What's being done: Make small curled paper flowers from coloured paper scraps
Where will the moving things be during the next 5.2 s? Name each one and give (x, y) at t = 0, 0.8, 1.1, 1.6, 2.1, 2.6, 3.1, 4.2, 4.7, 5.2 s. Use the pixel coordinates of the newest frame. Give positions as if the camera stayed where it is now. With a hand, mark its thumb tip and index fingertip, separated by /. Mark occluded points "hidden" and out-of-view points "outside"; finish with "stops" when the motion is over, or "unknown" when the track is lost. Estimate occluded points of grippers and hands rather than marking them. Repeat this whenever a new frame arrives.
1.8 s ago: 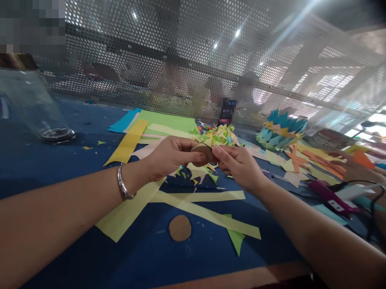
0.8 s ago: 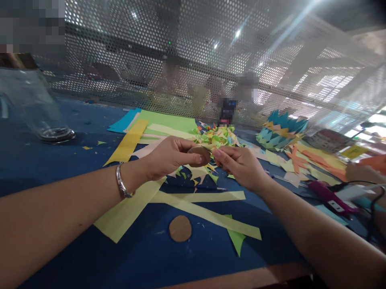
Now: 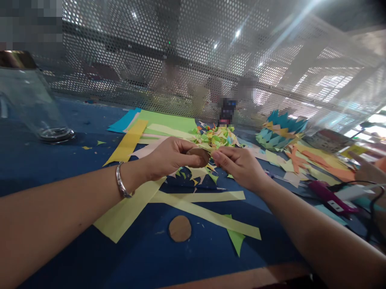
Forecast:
larger brown cardboard disc: (197, 157) (197, 171) (186, 170) (179, 172) stops
smaller brown cardboard disc: (180, 229) (180, 229) (180, 229) (180, 229) (180, 229) (180, 229) (180, 229) (186, 220) (203, 160) (202, 163)
small metal scissors: (211, 153) (216, 147) (214, 149) (214, 150) (215, 155) (217, 150) (221, 146) (201, 201) (215, 148) (214, 150)
larger pale yellow paper circle: (205, 150) (195, 181) (184, 181) stops
small pale yellow paper piece: (198, 173) (198, 173) (198, 173) (198, 173) (199, 169) (201, 153) (203, 147) (193, 146) (200, 152) (199, 156)
left hand: (207, 163)/(207, 165) (207, 169)/(201, 171) (194, 178)/(188, 167) (181, 167)/(178, 159) (195, 170)/(189, 166) (195, 151)/(192, 153) (198, 146)/(194, 145) (189, 145)/(183, 141) (199, 159)/(197, 155) (202, 168)/(202, 167)
right hand: (212, 154)/(223, 169) (218, 146)/(224, 161) (213, 152)/(228, 163) (211, 154)/(227, 164) (208, 158)/(225, 165) (209, 154)/(216, 157) (213, 152)/(217, 155) (192, 218)/(195, 211) (205, 159)/(212, 160) (202, 161)/(209, 161)

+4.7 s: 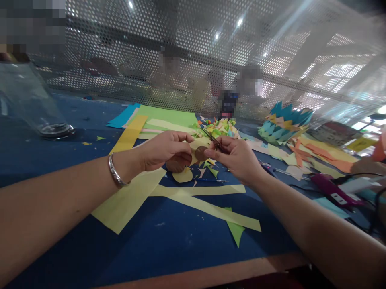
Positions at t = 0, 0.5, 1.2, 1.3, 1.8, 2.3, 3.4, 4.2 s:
smaller brown cardboard disc: (202, 153) (201, 157) (198, 145) (197, 143) (200, 144) (200, 143) (196, 143) (197, 145)
small pale yellow paper piece: (198, 145) (197, 149) (200, 138) (200, 136) (199, 136) (198, 134) (195, 133) (195, 136)
left hand: (198, 153)/(196, 148) (201, 161)/(201, 161) (206, 146)/(200, 144) (205, 143)/(200, 141) (206, 145)/(201, 143) (204, 144)/(200, 142) (203, 143)/(196, 148) (202, 148)/(201, 149)
right hand: (203, 152)/(211, 154) (201, 155)/(208, 154) (215, 138)/(216, 151) (218, 134)/(215, 150) (212, 139)/(216, 157) (213, 140)/(219, 158) (213, 140)/(220, 159) (213, 143)/(222, 160)

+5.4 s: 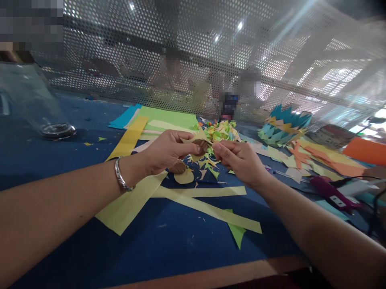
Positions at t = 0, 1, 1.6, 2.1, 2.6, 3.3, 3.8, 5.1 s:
smaller brown cardboard disc: (200, 147) (199, 146) (200, 148) (198, 149) (196, 149) (200, 147) (194, 140) (200, 147)
left hand: (203, 151)/(203, 151) (202, 152)/(201, 153) (202, 153)/(196, 156) (203, 154)/(196, 156) (204, 153)/(193, 157) (207, 146)/(204, 151) (202, 136)/(201, 142) (207, 147)/(204, 152)
right hand: (214, 145)/(222, 162) (214, 145)/(223, 161) (212, 147)/(223, 163) (211, 148)/(221, 163) (205, 152)/(216, 157) (211, 146)/(214, 152) (215, 143)/(218, 159) (214, 145)/(225, 161)

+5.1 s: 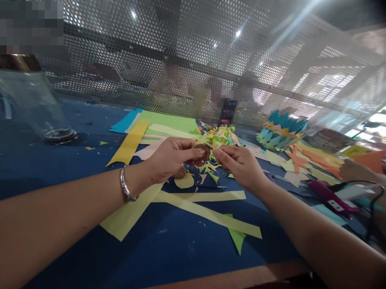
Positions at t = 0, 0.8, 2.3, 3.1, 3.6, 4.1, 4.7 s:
small pale yellow paper piece: (203, 144) (203, 149) (202, 145) (198, 147) (197, 150) (199, 152) (201, 144)
left hand: (207, 153)/(205, 157) (213, 159)/(204, 162) (209, 150)/(205, 156) (206, 154)/(203, 157) (207, 156)/(203, 161) (212, 161)/(205, 160) (210, 150)/(204, 154)
right hand: (214, 151)/(225, 166) (207, 157)/(213, 164) (216, 148)/(220, 166) (215, 151)/(224, 167) (215, 148)/(222, 165) (209, 155)/(213, 162) (219, 146)/(216, 159)

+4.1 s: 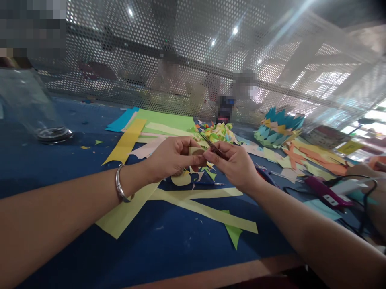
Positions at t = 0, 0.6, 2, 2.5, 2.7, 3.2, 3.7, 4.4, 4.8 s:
smaller brown cardboard disc: (198, 156) (198, 148) (200, 147) (199, 147) (199, 148) (198, 148) (197, 149) (196, 150) (194, 150)
small pale yellow paper piece: (195, 149) (196, 141) (199, 140) (199, 140) (199, 140) (198, 141) (199, 142) stops
left hand: (208, 158)/(201, 157) (205, 147)/(199, 152) (205, 150)/(201, 152) (203, 149)/(199, 152) (202, 150)/(198, 153) (201, 152)/(198, 153) (199, 153)/(198, 154) (197, 156)/(195, 159) (195, 157)/(196, 158)
right hand: (204, 153)/(209, 159) (214, 143)/(212, 157) (212, 147)/(221, 162) (211, 148)/(223, 163) (211, 148)/(222, 163) (209, 148)/(221, 164) (209, 149)/(222, 164) (207, 151)/(223, 165) (208, 151)/(224, 164)

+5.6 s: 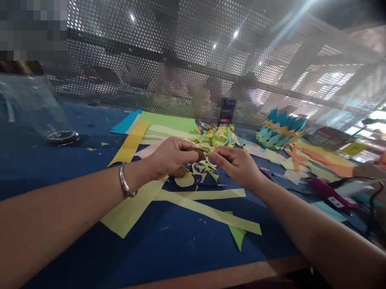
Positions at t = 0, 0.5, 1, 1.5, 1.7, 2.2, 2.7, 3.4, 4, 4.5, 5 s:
smaller brown cardboard disc: (197, 154) (196, 155) (195, 156) (200, 179) (200, 186) (200, 200) stops
small metal scissors: (209, 153) (208, 154) (207, 154) (216, 147) (215, 148) (213, 159) (211, 163) (211, 164) (210, 165) (210, 165) hidden
larger pale yellow paper circle: (185, 180) (185, 180) (185, 180) (185, 180) (185, 180) (185, 180) (185, 180) (185, 180) (183, 182) (190, 154) (196, 155)
small pale yellow paper piece: (201, 149) (201, 150) (201, 152) (199, 163) (197, 173) (196, 181) (194, 190) stops
left hand: (199, 160)/(199, 162) (198, 162)/(196, 164) (198, 164)/(196, 165) (204, 168)/(204, 166) (201, 170)/(199, 167) (204, 191)/(198, 187) (183, 180)/(184, 174) (186, 181)/(187, 177) (188, 176)/(187, 176) (191, 154)/(190, 149) unknown
right hand: (209, 155)/(225, 167) (209, 156)/(225, 167) (208, 156)/(225, 167) (215, 146)/(225, 160) (212, 150)/(225, 162) (207, 161)/(221, 167) (205, 166)/(220, 170) (206, 167)/(219, 170) (206, 168)/(220, 171) (207, 168)/(219, 168) (206, 164)/(204, 162)

